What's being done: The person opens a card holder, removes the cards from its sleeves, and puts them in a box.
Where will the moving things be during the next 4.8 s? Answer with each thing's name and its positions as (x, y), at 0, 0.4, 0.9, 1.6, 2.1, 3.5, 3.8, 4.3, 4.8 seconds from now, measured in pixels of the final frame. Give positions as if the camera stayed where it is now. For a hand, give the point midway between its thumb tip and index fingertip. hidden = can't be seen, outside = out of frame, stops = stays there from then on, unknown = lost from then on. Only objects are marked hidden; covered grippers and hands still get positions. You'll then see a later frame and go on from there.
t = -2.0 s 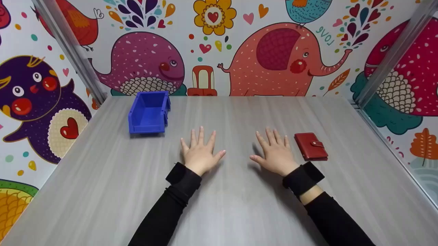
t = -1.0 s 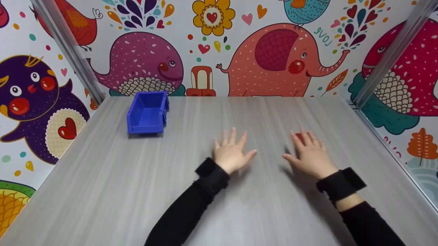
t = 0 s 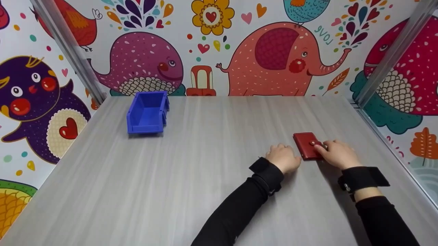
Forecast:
red leather card holder: (309, 146) (308, 146) (307, 146) (299, 146) (272, 139) (235, 146) stops
right hand: (319, 149) (318, 152) (319, 156) (310, 154) (284, 150) (246, 159) (247, 159) (247, 158) (246, 148)

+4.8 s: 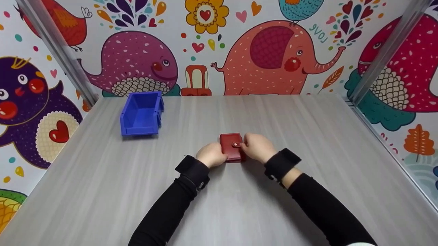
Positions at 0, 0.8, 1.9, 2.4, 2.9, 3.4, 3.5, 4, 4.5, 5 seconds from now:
right hand: (243, 148) (237, 147) (238, 147) (239, 148) (241, 147) (250, 142) (251, 143) (256, 148) stops

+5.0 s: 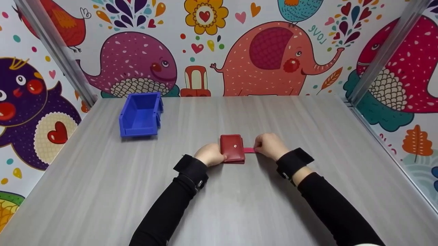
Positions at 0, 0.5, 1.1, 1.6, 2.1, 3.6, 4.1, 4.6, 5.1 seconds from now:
red leather card holder: (232, 148) (233, 148) (232, 145) (232, 145) (231, 145) (228, 149) (226, 149) stops
left hand: (223, 160) (227, 150) (244, 158) (243, 158) (241, 154) (211, 153) (203, 157) (199, 160) (199, 163)

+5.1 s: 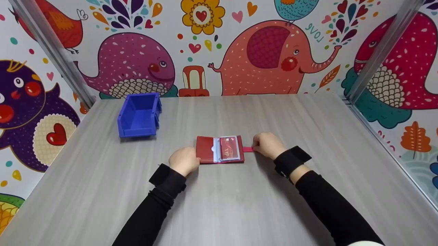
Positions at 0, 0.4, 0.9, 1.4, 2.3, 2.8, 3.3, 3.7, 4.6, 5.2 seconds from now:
left hand: (197, 162) (197, 162) (198, 163) (198, 163) (198, 163) (198, 163) (198, 163) (198, 163) (214, 153) (218, 155)
right hand: (256, 151) (255, 151) (255, 151) (254, 151) (238, 148) (236, 151) stops

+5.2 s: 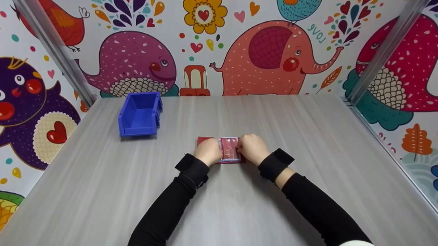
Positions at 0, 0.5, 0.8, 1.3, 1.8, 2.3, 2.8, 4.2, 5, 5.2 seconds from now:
red VIP card: (230, 148) (230, 148) (230, 148) (230, 148) (230, 148) (229, 149) (228, 148) (218, 147) stops
left hand: (218, 155) (219, 155) (221, 155) (221, 154) (222, 155) (221, 154) (220, 154) (211, 155) (208, 154) (207, 154)

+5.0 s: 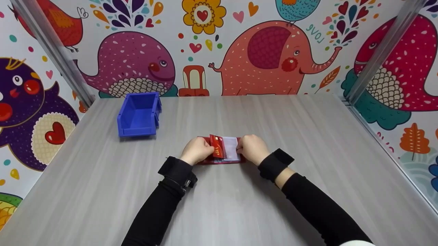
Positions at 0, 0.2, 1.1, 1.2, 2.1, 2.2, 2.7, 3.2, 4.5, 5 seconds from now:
red VIP card: (217, 146) (216, 145) (176, 115) (173, 113) (139, 108) (136, 108) (140, 109) (143, 115) hidden (143, 120)
left hand: (208, 154) (207, 154) (167, 124) (163, 122) (128, 117) (127, 117) (130, 118) (131, 121) (159, 120) (193, 133)

